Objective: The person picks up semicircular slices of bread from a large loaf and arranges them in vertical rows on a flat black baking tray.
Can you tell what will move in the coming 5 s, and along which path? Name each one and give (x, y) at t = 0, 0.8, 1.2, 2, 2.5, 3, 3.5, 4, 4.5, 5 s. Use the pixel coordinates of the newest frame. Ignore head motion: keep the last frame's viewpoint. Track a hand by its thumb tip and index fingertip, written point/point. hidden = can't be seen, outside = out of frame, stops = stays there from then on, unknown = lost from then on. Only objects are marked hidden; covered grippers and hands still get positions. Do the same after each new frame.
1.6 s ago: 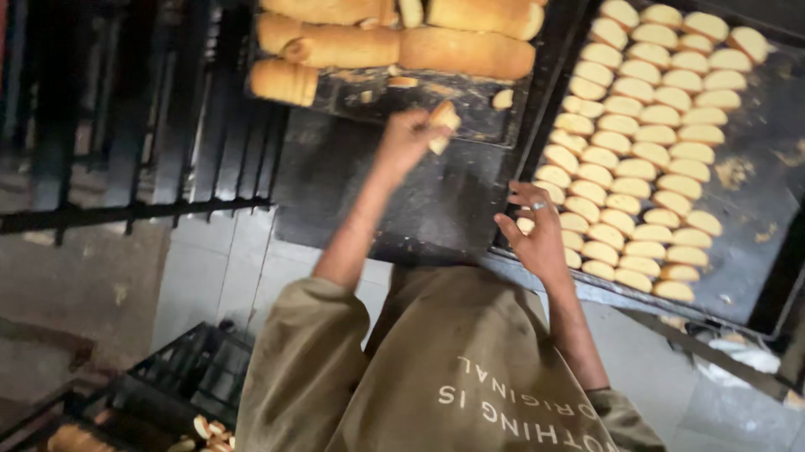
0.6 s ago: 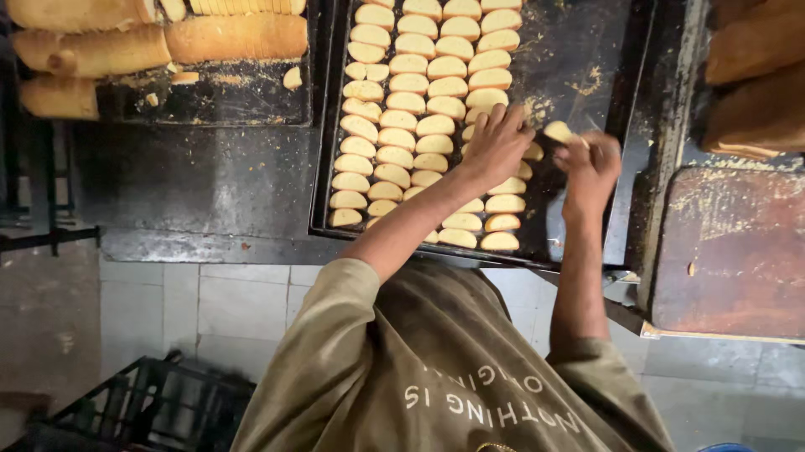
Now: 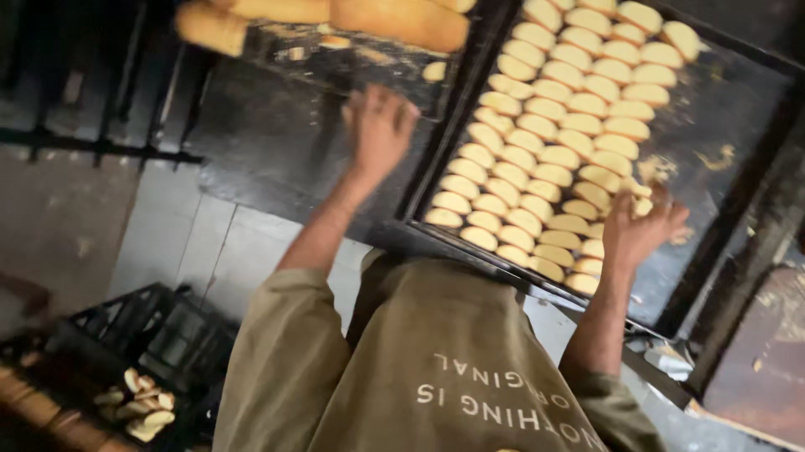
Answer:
small bunch of bread slices: (639, 201) (614, 201) stops
sliced loaf end section: (211, 29) (219, 5) (458, 167) (673, 164) (667, 141) (677, 119) (703, 84) (701, 73) (680, 75) (680, 75)
small bread piece: (434, 72) (434, 72) (434, 72) (434, 72) (434, 72) (434, 72) (434, 72) (434, 72) (410, 68) (426, 129)
left hand: (411, 111)/(401, 105) (255, 18)/outside (458, 176)/(456, 118) (627, 172)/(635, 145) (625, 205)/(628, 193) (629, 205)/(637, 184) (636, 211)/(642, 179) (634, 209)/(638, 180) (411, 80)/(410, 58) (419, 78)/(406, 51)
right hand: (627, 200)/(652, 186) (422, 178)/(435, 156) (443, 174)/(461, 147) (642, 180)/(696, 156) (655, 161)/(690, 120) (674, 132)/(686, 103) (692, 101)/(705, 75) (703, 83)/(706, 59) (537, 158)/(561, 127) (473, 157)/(472, 147)

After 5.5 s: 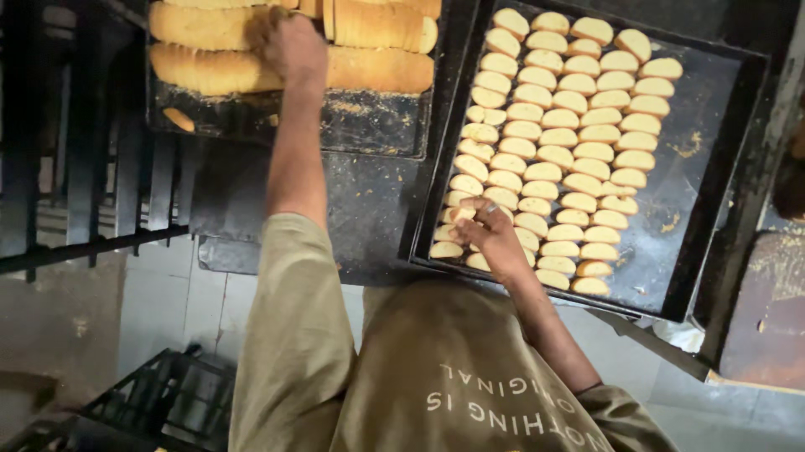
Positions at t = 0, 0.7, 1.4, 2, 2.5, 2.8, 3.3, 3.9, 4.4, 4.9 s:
small bread piece: (463, 216) (499, 223) stops
few bread slices: hidden (284, 34) (544, 184) (550, 163) (688, 48) (682, 45) (686, 58) (678, 56) stops
stack of bread slices: hidden hidden hidden hidden hidden hidden hidden (364, 19) (359, 19) (501, 191)
left hand: (309, 35)/(295, 28) (284, 38)/(279, 14) (523, 199)/(549, 175) (508, 205)/(508, 193) (443, 215)/(441, 210) (415, 186)/(411, 180) (353, 114)/(347, 109) (384, 45)/outside (381, 43)/outside (483, 203)/(490, 161)
right hand: (461, 222)/(460, 208) (511, 232)/(521, 219) (547, 183)/(539, 186) (556, 168)/(548, 151) (711, 50)/(709, 50) (691, 71)/(698, 41) (658, 110)/(689, 53) (458, 225)/(459, 196) (457, 225)/(460, 200) (477, 227)/(507, 198)

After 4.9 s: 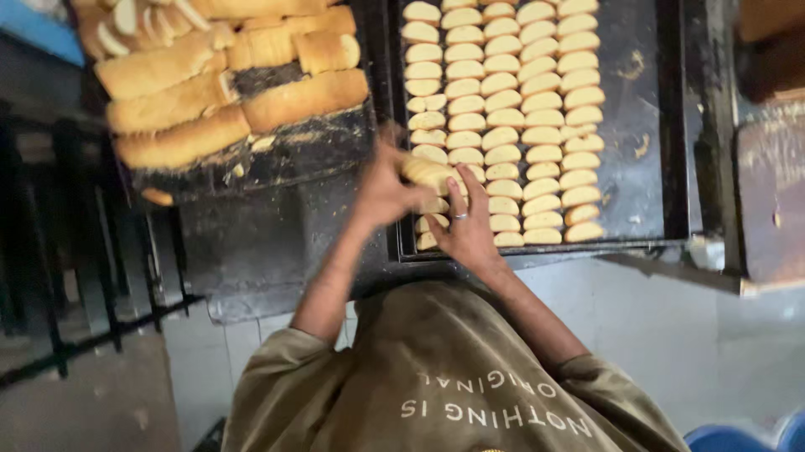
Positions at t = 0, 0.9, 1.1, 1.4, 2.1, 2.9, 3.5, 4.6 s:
stack of bread slices: (431, 176) (660, 233) (663, 230) (661, 232) (659, 208) (652, 155) (609, 153) (609, 153)
short stack of bread slices: (327, 51) (327, 51) (327, 51) (327, 51) (327, 51) (327, 51) (327, 51) (544, 165)
left hand: (430, 191)/(415, 150) (581, 199)/(563, 180) (590, 210)/(577, 192) (603, 227)/(601, 219) (613, 249)/(635, 249) (608, 240)/(608, 230) (315, 111)/(300, 106) (553, 164)/(525, 151)
right hand: (433, 216)/(447, 180) (642, 248)/(636, 209) (640, 243)/(631, 210) (633, 231)/(621, 203) (631, 214)/(615, 187) (636, 159)/(624, 137) (513, 203)/(517, 177) (527, 187)/(550, 150)

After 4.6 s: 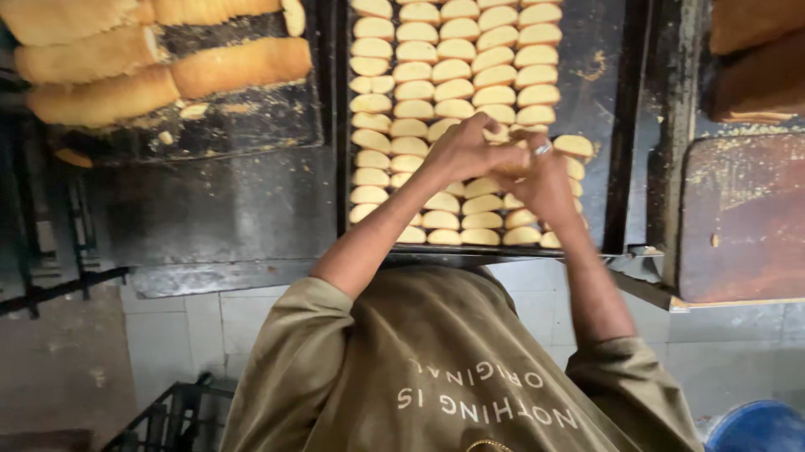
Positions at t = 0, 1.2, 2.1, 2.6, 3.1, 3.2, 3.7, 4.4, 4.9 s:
short stack of bread slices: (508, 153) (625, 78) (596, 18) (518, 36) (518, 36) (518, 36) hidden hidden hidden
single bread slice: (293, 15) (293, 15) (293, 15) (293, 15) (310, 10) (327, 19) (569, 28) (586, 7) (555, 11)
black tray of sliced loaves: (170, 60) (170, 60) (170, 60) (170, 60) (170, 60) (170, 60) (170, 60) (198, 95) (197, 116)
left hand: (518, 153)/(494, 138) (583, 155)/(585, 142) (421, 171)/(415, 163) (246, 93)/(238, 83) (320, 20)/(303, 3) (330, 22)/(318, 4) (365, 119)/(345, 100) (307, 185)/(298, 188) (306, 226)/(282, 234)
right hand: (493, 176)/(518, 139) (602, 96)/(602, 61) (593, 28)/(592, 11) (451, 154)/(447, 133) (378, 173)/(373, 158) (383, 168)/(381, 153) (566, 40)/(569, 16) (579, 45)/(592, 16) (427, 177)/(429, 160)

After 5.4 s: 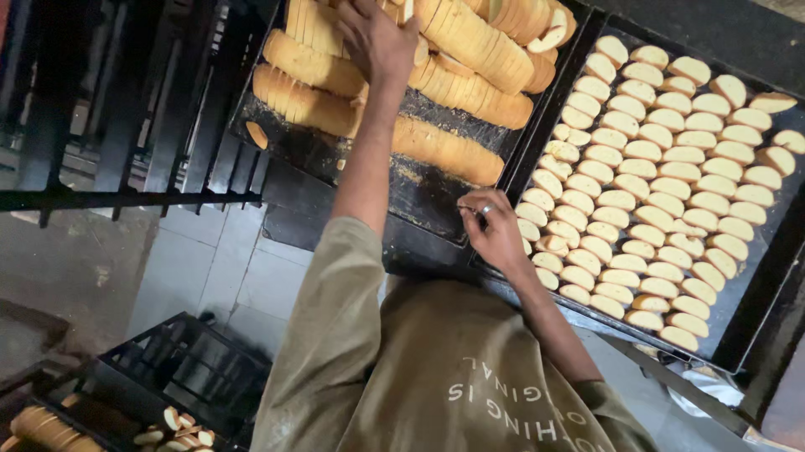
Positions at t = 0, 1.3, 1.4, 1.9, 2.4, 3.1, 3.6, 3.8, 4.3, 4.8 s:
black tray of sliced loaves: (402, 88) (373, 67) stops
handful of bread slices: (392, 15) (678, 249) (697, 248) (796, 243) (792, 224) (771, 278) (699, 308) (731, 312) (704, 319) (722, 317)
left hand: (412, 20)/outside (564, 204)/(571, 195) (588, 208)/(598, 203) (710, 218)/(733, 207) (759, 126)/(770, 127) (697, 291)/(723, 262) (694, 280)/(710, 264) (668, 321)/(691, 322) (675, 351)/(692, 353) (670, 328)/(667, 322)
right hand: (464, 211)/(463, 203) (656, 243)/(673, 233) (730, 264)/(745, 250) (783, 252)/(798, 234) (798, 234)/outside (783, 288)/(789, 294) (686, 309)/(704, 302) (713, 311)/(728, 292) (701, 330)/(701, 309) (691, 325)/(742, 303)

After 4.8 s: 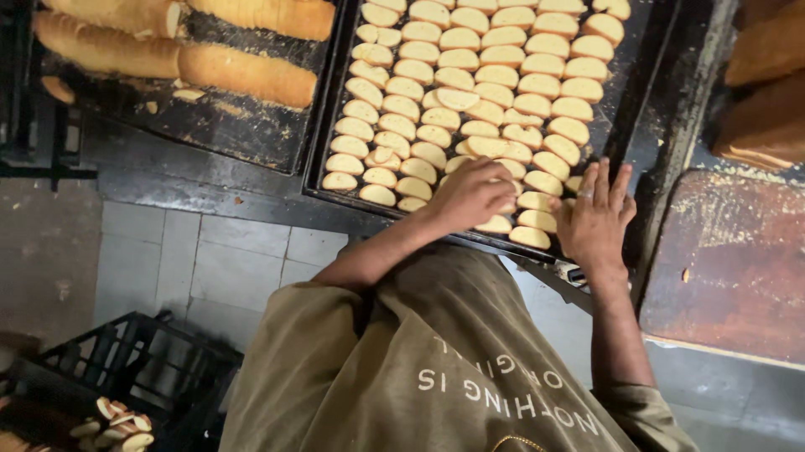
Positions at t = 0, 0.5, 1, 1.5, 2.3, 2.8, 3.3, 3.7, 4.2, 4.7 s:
small stack of bread slices: hidden hidden hidden hidden hidden hidden hidden outside (354, 114) (608, 86)
left hand: (513, 201)/(510, 196) (385, 121)/(382, 115) (435, 95)/(457, 78) (532, 113)/(554, 101) (482, 142)/(492, 137) (235, 25)/(225, 19) outside outside (360, 129)/(355, 86) (435, 123)/(421, 86)
right hand: (551, 201)/(596, 167) (500, 170)/(544, 132) (490, 133)/(487, 114) (600, 171)/(615, 155) (600, 119)/(590, 116) (464, 150)/(468, 138) (365, 146)/(367, 130) (359, 147)/(362, 132) (355, 140)/(360, 101) (603, 94)/(615, 75)

